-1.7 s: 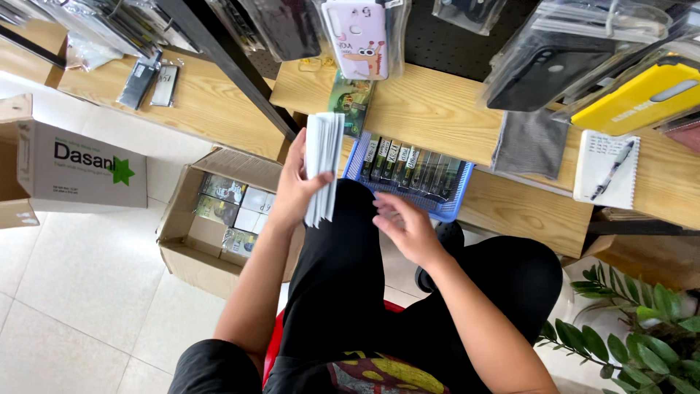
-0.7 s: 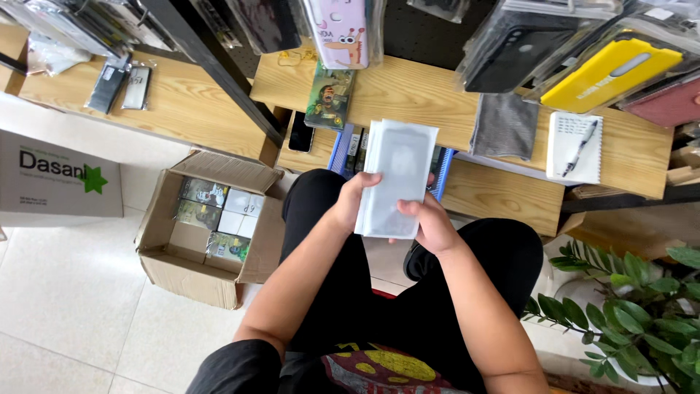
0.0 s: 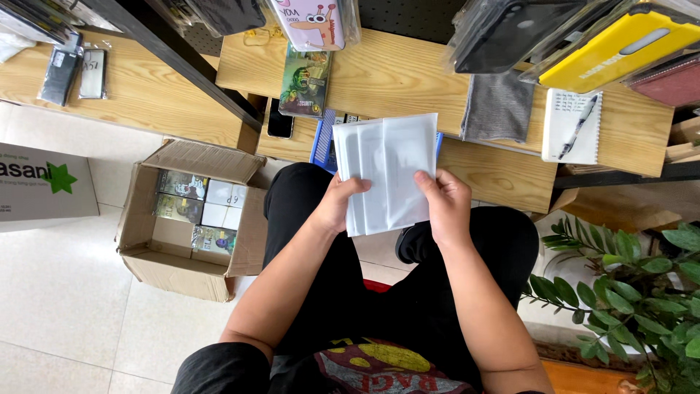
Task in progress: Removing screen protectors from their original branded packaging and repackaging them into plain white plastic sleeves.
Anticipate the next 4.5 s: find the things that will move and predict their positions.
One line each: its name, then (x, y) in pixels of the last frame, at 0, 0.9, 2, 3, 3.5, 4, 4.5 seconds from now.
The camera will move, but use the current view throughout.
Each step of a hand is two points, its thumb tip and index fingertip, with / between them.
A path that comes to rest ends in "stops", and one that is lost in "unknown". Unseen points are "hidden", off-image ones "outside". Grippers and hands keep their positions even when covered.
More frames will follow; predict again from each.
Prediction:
stack of screen protectors in white sleeves: (386, 173) (398, 171) (390, 179) (394, 176) (395, 173) (402, 168) (405, 167)
left hand: (377, 186)/(378, 156) (378, 188)/(376, 166) (390, 183)/(381, 163) (388, 182)/(381, 166) (385, 174)/(379, 159) (373, 169)/(377, 165) (375, 165)/(376, 168)
right hand: (420, 173)/(420, 181) (427, 170)/(432, 168) (407, 184)/(409, 176) (417, 179)/(421, 167) (420, 179)/(423, 162) (435, 173)/(438, 162) (442, 173)/(447, 161)

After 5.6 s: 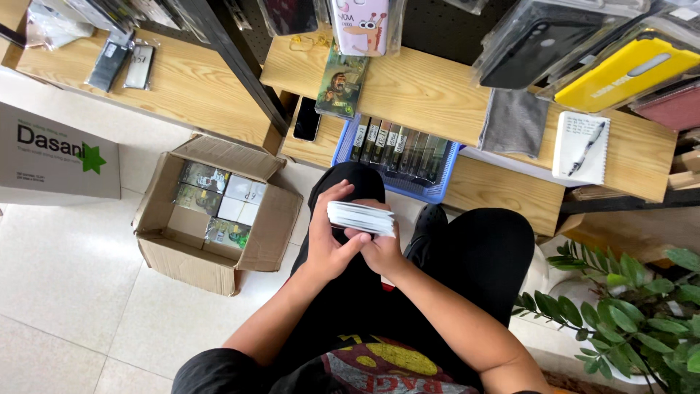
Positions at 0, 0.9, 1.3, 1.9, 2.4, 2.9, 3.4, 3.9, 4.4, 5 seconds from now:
stack of screen protectors in white sleeves: (361, 218) (409, 202) (449, 212) (374, 288) (360, 348) (421, 311) (463, 285) (436, 272) (444, 253) (405, 230)
green holographic screen protector box: (342, 82) (342, 82) (355, 84) (340, 235) (341, 287) (343, 283) (359, 253) (354, 284) (351, 270) (321, 288)
left hand: (370, 236)/(347, 189) (367, 158)/(362, 129) (356, 123)/(334, 71) (338, 275)/(310, 237) (331, 302)/(327, 267) (314, 286)/(338, 264) (322, 273)/(363, 258) (318, 266)/(356, 252) (363, 277)/(355, 254) (328, 238)/(307, 212)
right hand: (346, 227)/(357, 209) (394, 215)/(410, 195) (445, 209)/(453, 193) (369, 310)/(384, 280) (377, 346)/(378, 326) (403, 332)/(394, 305) (475, 331)/(484, 279) (427, 283)/(459, 250) (426, 272)/(457, 239) (405, 226)/(406, 213)

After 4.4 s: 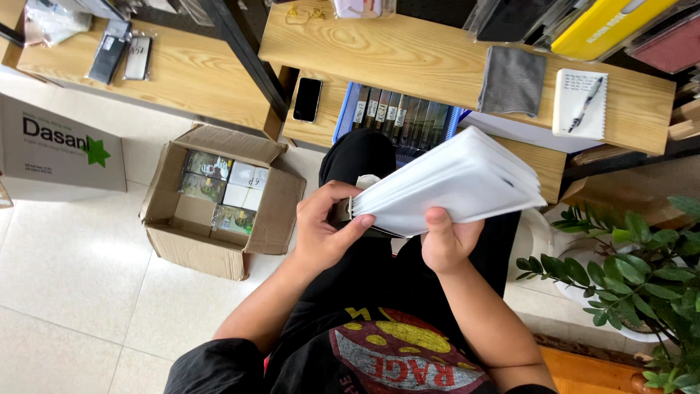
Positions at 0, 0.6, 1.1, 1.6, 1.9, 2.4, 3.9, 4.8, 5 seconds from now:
stack of screen protectors in white sleeves: (451, 185) (410, 177) (399, 180) (401, 177) (408, 170) (405, 176) (406, 181) (425, 170) (426, 167)
green holographic screen protector box: (361, 213) (331, 247) (315, 231) stops
left hand: (373, 215)/(364, 196) (336, 195)/(313, 172) (381, 202)/(396, 175) (377, 198)/(378, 178) (384, 185)/(382, 166) (392, 194)/(390, 174) (397, 204)/(395, 180) (384, 195)/(387, 176) (389, 186)/(394, 168)
right hand: (434, 206)/(463, 169) (411, 171)/(411, 163) (398, 177)/(411, 166) (421, 165)/(424, 172) (433, 162)/(437, 169) (419, 170)/(424, 173) (412, 179)/(424, 179) (463, 157)/(459, 153) (466, 154)/(464, 148)

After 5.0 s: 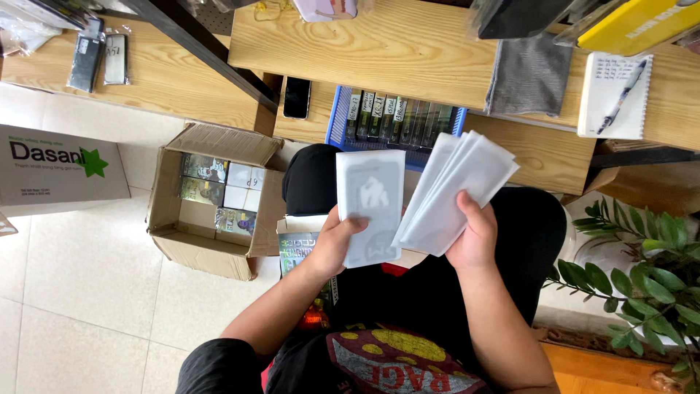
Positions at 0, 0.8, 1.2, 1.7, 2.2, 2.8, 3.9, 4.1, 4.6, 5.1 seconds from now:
stack of screen protectors in white sleeves: (416, 200) (407, 206) (396, 210) (403, 206) (410, 202) (403, 205) (409, 195) (406, 200) (402, 207) (385, 223)
left hand: (374, 225)/(380, 200) (368, 227)/(371, 206) (384, 228)/(379, 202) (379, 228)/(378, 207) (372, 228)/(374, 208) (366, 221)/(372, 208) (359, 212)/(370, 211) (362, 210)/(371, 214) (374, 212)/(380, 213) (366, 231)/(394, 217)
right hand: (459, 187)/(459, 175) (440, 197)/(445, 189) (412, 209)/(418, 199) (434, 195)/(437, 192) (454, 189)/(456, 182) (436, 194)/(434, 186) (456, 183)/(451, 175) (439, 187)/(440, 180) (420, 196)/(422, 192) (389, 215)/(399, 193)

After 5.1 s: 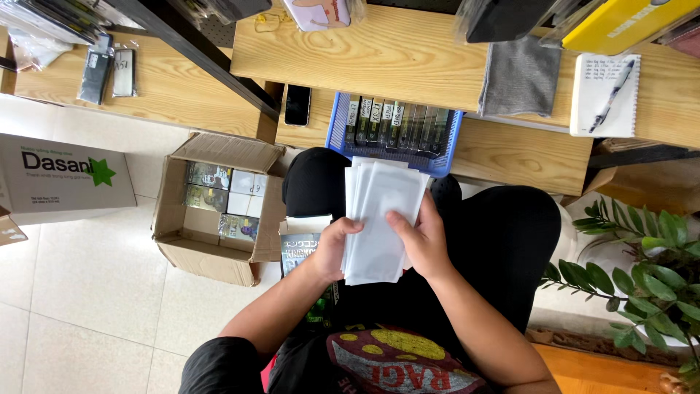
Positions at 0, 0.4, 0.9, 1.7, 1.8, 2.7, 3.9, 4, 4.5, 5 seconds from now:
stack of screen protectors in white sleeves: (382, 220) (389, 214) (388, 214) (392, 213) (394, 209) (395, 209) (389, 208) (397, 205) (382, 206) (392, 200)
left hand: (364, 227)/(391, 214) (372, 232)/(372, 205) (375, 231)/(372, 202) (374, 233)/(372, 209) (369, 232)/(368, 207) (381, 229)/(374, 206) (383, 221)/(376, 202) (366, 222)/(366, 207) (373, 209)/(364, 199) (374, 205)/(372, 204)
right hand: (385, 212)/(395, 191) (454, 183)/(455, 182) (413, 196)/(417, 198) (418, 191)/(421, 195) (428, 186)/(431, 191) (418, 190)/(421, 191) (407, 194)/(413, 191) (424, 187)/(427, 184) (400, 199)/(404, 194) (413, 190)/(414, 187)

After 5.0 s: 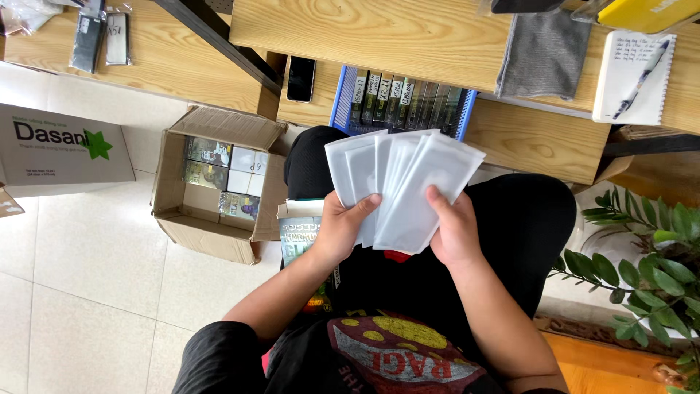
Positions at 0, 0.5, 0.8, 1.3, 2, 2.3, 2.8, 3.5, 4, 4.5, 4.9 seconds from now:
stack of screen protectors in white sleeves: (400, 189) (406, 191) (407, 199) (340, 330) (328, 319) (336, 320) (430, 202) (433, 239) (438, 265) (435, 235) (432, 231)
green holographic screen protector box: (303, 248) (303, 248) (303, 248) (303, 248) (303, 248) (303, 248) (326, 290) (342, 304) (355, 295) (367, 300) (369, 295)
left hand: (381, 194)/(378, 193) (379, 190)/(385, 193) (382, 221)/(350, 168) (332, 345)/(291, 301) (324, 339)/(308, 289) (308, 353)/(309, 296) (328, 274)/(312, 236) (344, 310)/(324, 288) (352, 305)/(335, 281) (362, 303)/(357, 287) (359, 296)/(365, 296)
right hand: (424, 181)/(425, 177) (426, 183)/(426, 176) (415, 208)/(420, 192) (344, 351)/(340, 303) (317, 331)/(315, 293) (321, 319)/(315, 298) (445, 228)/(435, 183) (432, 272)/(423, 232) (425, 302)/(417, 259) (429, 249)/(438, 210) (423, 246)/(431, 215)

